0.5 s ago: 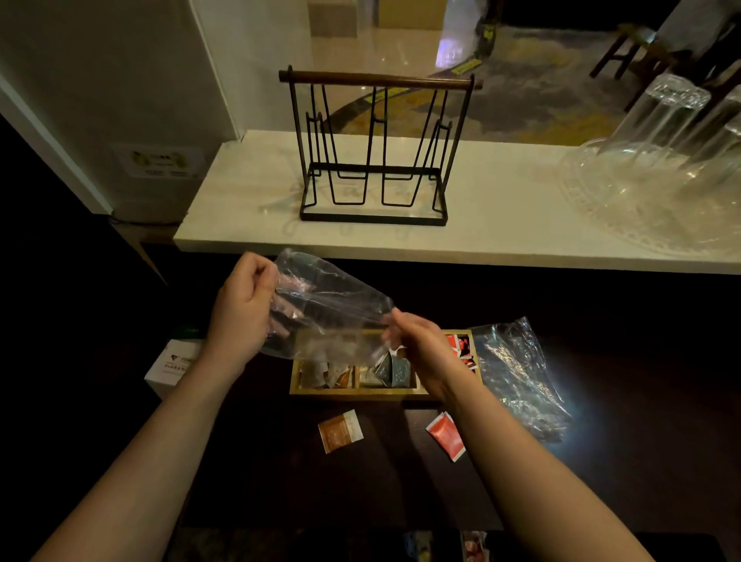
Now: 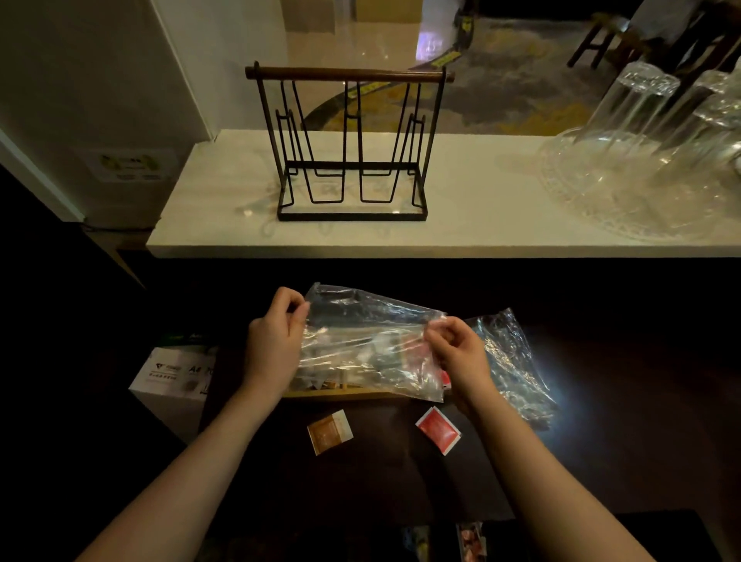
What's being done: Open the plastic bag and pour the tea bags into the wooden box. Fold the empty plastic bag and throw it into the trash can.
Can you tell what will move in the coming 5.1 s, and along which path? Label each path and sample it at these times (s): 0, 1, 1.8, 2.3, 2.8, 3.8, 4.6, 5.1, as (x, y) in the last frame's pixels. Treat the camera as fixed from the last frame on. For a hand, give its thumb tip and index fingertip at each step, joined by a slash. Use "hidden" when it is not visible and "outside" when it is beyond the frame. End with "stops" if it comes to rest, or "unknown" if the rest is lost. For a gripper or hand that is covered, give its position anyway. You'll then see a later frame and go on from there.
clear plastic bag: (368, 343) (503, 367) (509, 363) (509, 363) (509, 363) (509, 363) (509, 365) (518, 368)
crumpled clear plastic bag: (514, 367) (514, 367) (514, 367) (514, 367) (514, 367) (514, 367) (514, 367) (560, 394)
brown and white tea bag: (330, 431) (340, 422) (310, 360) hidden hidden hidden hidden hidden
red tea bag: (438, 430) (438, 430) (421, 422) (420, 389) (418, 355) (423, 356) (431, 352) (431, 352)
left hand: (305, 305)/(306, 308) (318, 445)/(333, 417) (300, 366)/(309, 332) (311, 379)/(348, 345) (324, 386)/(336, 355) (348, 362)/(342, 345) (458, 370)/(467, 370) (490, 378)/(497, 378)
right hand: (425, 333)/(427, 330) (537, 384)/(542, 388) (426, 424)/(427, 408) (434, 428)/(423, 411) (415, 361)/(406, 338) (434, 354)/(430, 342) (522, 364)/(534, 371) (502, 383)/(520, 380)

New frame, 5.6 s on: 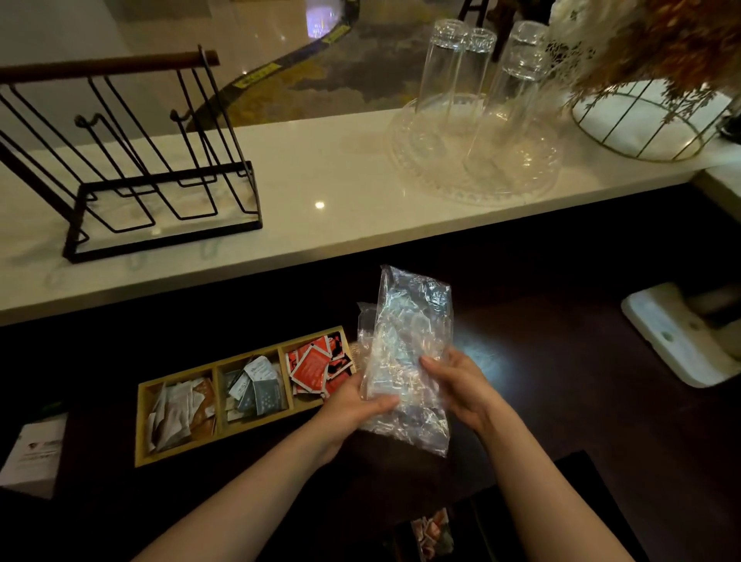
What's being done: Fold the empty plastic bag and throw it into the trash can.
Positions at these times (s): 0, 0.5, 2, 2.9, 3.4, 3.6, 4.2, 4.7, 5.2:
clear plastic bag: (409, 357) (377, 354) (336, 425) (277, 443) (285, 437) (285, 424) (343, 380) (458, 397) (506, 441)
crumpled clear plastic bag: (373, 353) (319, 376) (305, 468) (234, 499) (245, 485) (249, 466) (327, 408) (474, 403) (521, 441)
left hand: (404, 399)/(385, 375) (340, 398)/(338, 367) (312, 410)/(322, 384) (251, 421)/(253, 421) (239, 416)/(245, 433) (237, 393)/(250, 395) (332, 410)/(331, 393) (422, 420)/(423, 412) (451, 424)/(462, 404)
right hand: (417, 365)/(417, 348) (402, 360)/(387, 358) (371, 413)/(364, 396) (335, 393)/(330, 391) (319, 407)/(328, 379) (323, 418)/(324, 402) (326, 411)/(325, 405) (434, 424)/(429, 424) (474, 464)/(469, 468)

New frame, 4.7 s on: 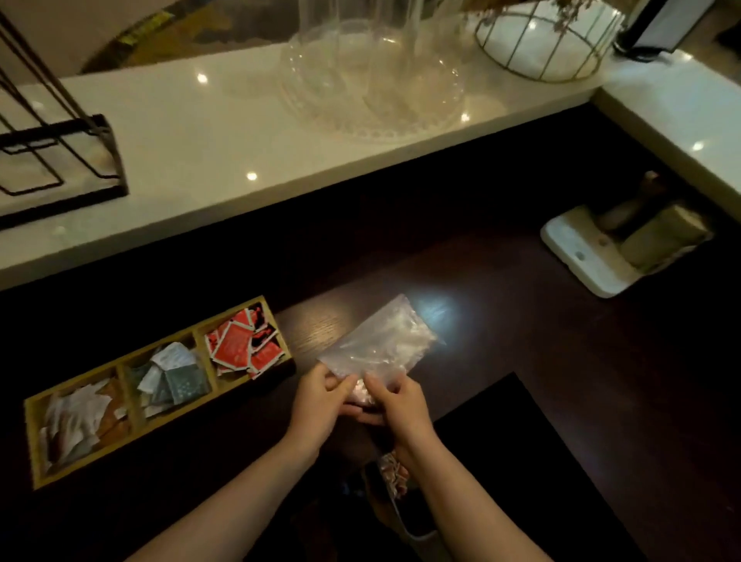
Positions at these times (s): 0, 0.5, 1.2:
clear plastic bag: (380, 345) (435, 381) (424, 477)
crumpled clear plastic bag: (380, 348) (435, 383) (424, 477)
left hand: (353, 375)/(353, 367) (386, 374)/(396, 352) (411, 410)/(423, 384)
right hand: (365, 377)/(361, 377) (412, 406)/(409, 411) (413, 482)/(405, 485)

